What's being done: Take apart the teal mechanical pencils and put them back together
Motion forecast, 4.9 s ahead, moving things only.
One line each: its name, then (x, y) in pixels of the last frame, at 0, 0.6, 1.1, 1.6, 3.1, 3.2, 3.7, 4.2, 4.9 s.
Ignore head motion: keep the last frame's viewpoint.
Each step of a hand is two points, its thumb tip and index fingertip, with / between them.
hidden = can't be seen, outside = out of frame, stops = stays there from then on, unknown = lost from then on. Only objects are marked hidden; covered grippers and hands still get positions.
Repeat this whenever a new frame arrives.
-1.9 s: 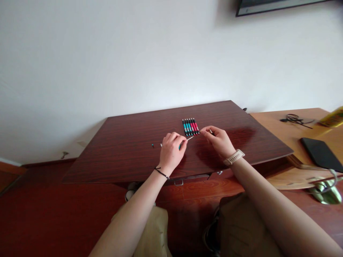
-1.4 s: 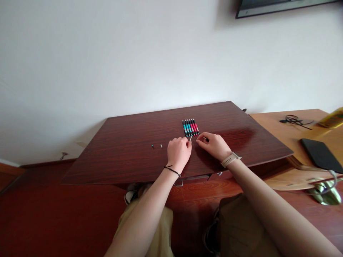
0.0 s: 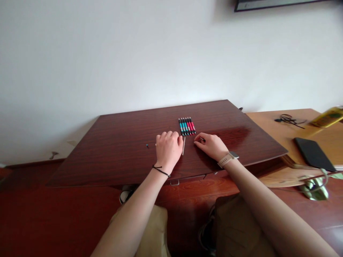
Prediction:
black pen grip section: (203, 141) hidden hidden hidden hidden hidden (170, 159) (172, 148) (177, 148)
left hand: (181, 137)/(179, 143) (158, 152)/(157, 158) (157, 158)/(156, 162) (159, 158)/(158, 163) (169, 165)/(170, 165) (170, 166)/(170, 170) (162, 160)/(163, 167) (166, 146)/(165, 156) (171, 141)/(167, 156)
right hand: (197, 143)/(197, 143) (196, 143)/(196, 143) (195, 142)/(193, 140) (192, 145)/(196, 141) (173, 164)/(175, 161) (171, 164)/(175, 162) (173, 154)/(180, 169) (175, 150)/(175, 152) (176, 151)/(177, 151)

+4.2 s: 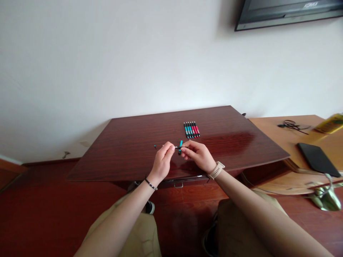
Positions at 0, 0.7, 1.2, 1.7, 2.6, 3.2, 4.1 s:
black pen grip section: (178, 148) (183, 148) (184, 147) (184, 147) (208, 141) (206, 143) hidden
left hand: (174, 146)/(172, 156) (178, 142)/(173, 155) (181, 142)/(176, 152) (179, 140)/(174, 153) (188, 148)/(183, 155) (189, 151)/(184, 157) (188, 153)/(184, 157)
right hand: (182, 149)/(182, 152) (182, 151)/(183, 151) (186, 150)/(185, 149) (187, 149)/(184, 147) (205, 143)/(206, 141) (205, 147)/(206, 141) (194, 149)/(191, 147)

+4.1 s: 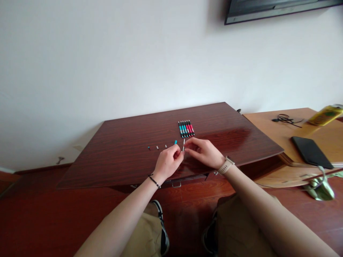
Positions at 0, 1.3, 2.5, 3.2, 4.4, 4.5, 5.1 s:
left hand: (183, 153)/(178, 158) (185, 158)/(186, 161) (164, 161)/(163, 166) stops
right hand: (187, 149)/(185, 147) (204, 136)/(205, 137) (191, 158)/(198, 163) (185, 160)/(192, 164) (184, 160)/(191, 164) (184, 160)/(191, 164) (176, 157)/(177, 135)

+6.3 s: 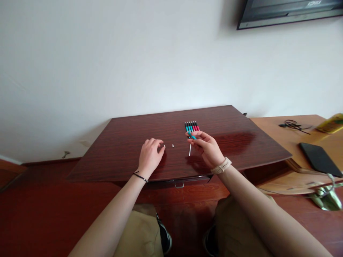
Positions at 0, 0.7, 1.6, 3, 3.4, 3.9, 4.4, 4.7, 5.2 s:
teal pen barrel: (192, 137) (191, 139) (182, 148) (199, 134) (202, 133) (200, 135) (199, 135) (198, 139) (196, 140)
left hand: (163, 148)/(163, 145) (164, 143)/(165, 145) (176, 148)/(178, 148) (168, 144)/(171, 141) (158, 145)/(160, 141) (157, 148)/(159, 146) (166, 147)/(168, 145) (171, 146)/(172, 145) (172, 145)/(174, 147)
right hand: (191, 140)/(192, 135) (194, 141)/(194, 140) (184, 150)/(183, 148) (200, 132)/(200, 126) (204, 131)/(205, 125) (203, 131)/(204, 127) (201, 132)/(203, 128) (200, 134)/(201, 130) (198, 136)/(199, 131)

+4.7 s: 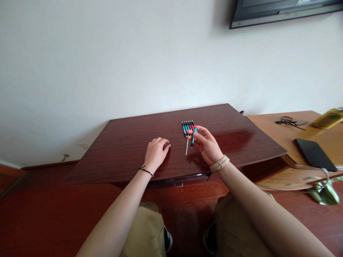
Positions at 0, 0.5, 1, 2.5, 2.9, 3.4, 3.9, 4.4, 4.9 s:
teal pen barrel: (193, 138) (192, 139) (193, 139) (180, 145) (180, 145) (184, 144) (202, 132) (205, 130) (201, 133)
thin white refill: (187, 147) (187, 147) (187, 147) (187, 147) (187, 147) (187, 147) (186, 147) (185, 143) (176, 149)
small white click cam: (170, 146) hidden hidden (177, 141) hidden hidden hidden hidden hidden
left hand: (168, 146)/(169, 145) (170, 145)/(171, 147) (170, 145)/(173, 145) (175, 142)/(178, 139) (175, 143)/(179, 138) (174, 142)/(178, 137) (184, 150)/(184, 149) (185, 147)/(182, 147) (171, 153)/(171, 153)
right hand: (195, 134)/(196, 129) (193, 135)/(195, 130) (193, 135)/(194, 130) (181, 148)/(179, 143) (180, 148)/(179, 143) (184, 143)/(183, 137) (203, 128)/(204, 123) (208, 129)/(211, 124) (203, 131)/(205, 126)

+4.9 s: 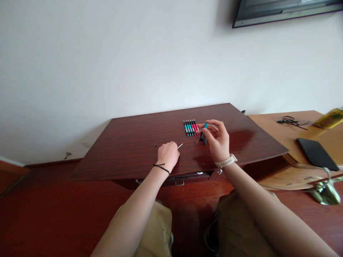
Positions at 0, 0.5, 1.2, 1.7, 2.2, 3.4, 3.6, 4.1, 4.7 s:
teal pen barrel: (204, 131) (202, 133) (188, 142) (184, 146) (184, 145) (196, 133) (195, 133) (197, 137) (193, 135)
thin white refill: (180, 146) (178, 142) (174, 133) (174, 130) (180, 130) (200, 117) (199, 118) (209, 123) (208, 126)
left hand: (173, 151)/(173, 151) (175, 147)/(174, 148) (175, 135)/(174, 135) (176, 133)/(174, 131) (182, 135)/(179, 134) (197, 148)/(195, 145) (196, 144)/(196, 144) (193, 145)/(194, 148) (187, 139)/(188, 142)
right hand: (205, 129)/(208, 124) (202, 131)/(204, 126) (187, 142)/(187, 136) (183, 146)/(183, 139) (183, 146)/(183, 138) (198, 130)/(195, 125) (196, 131)/(194, 126) (207, 124)/(199, 126) (204, 126)/(196, 126)

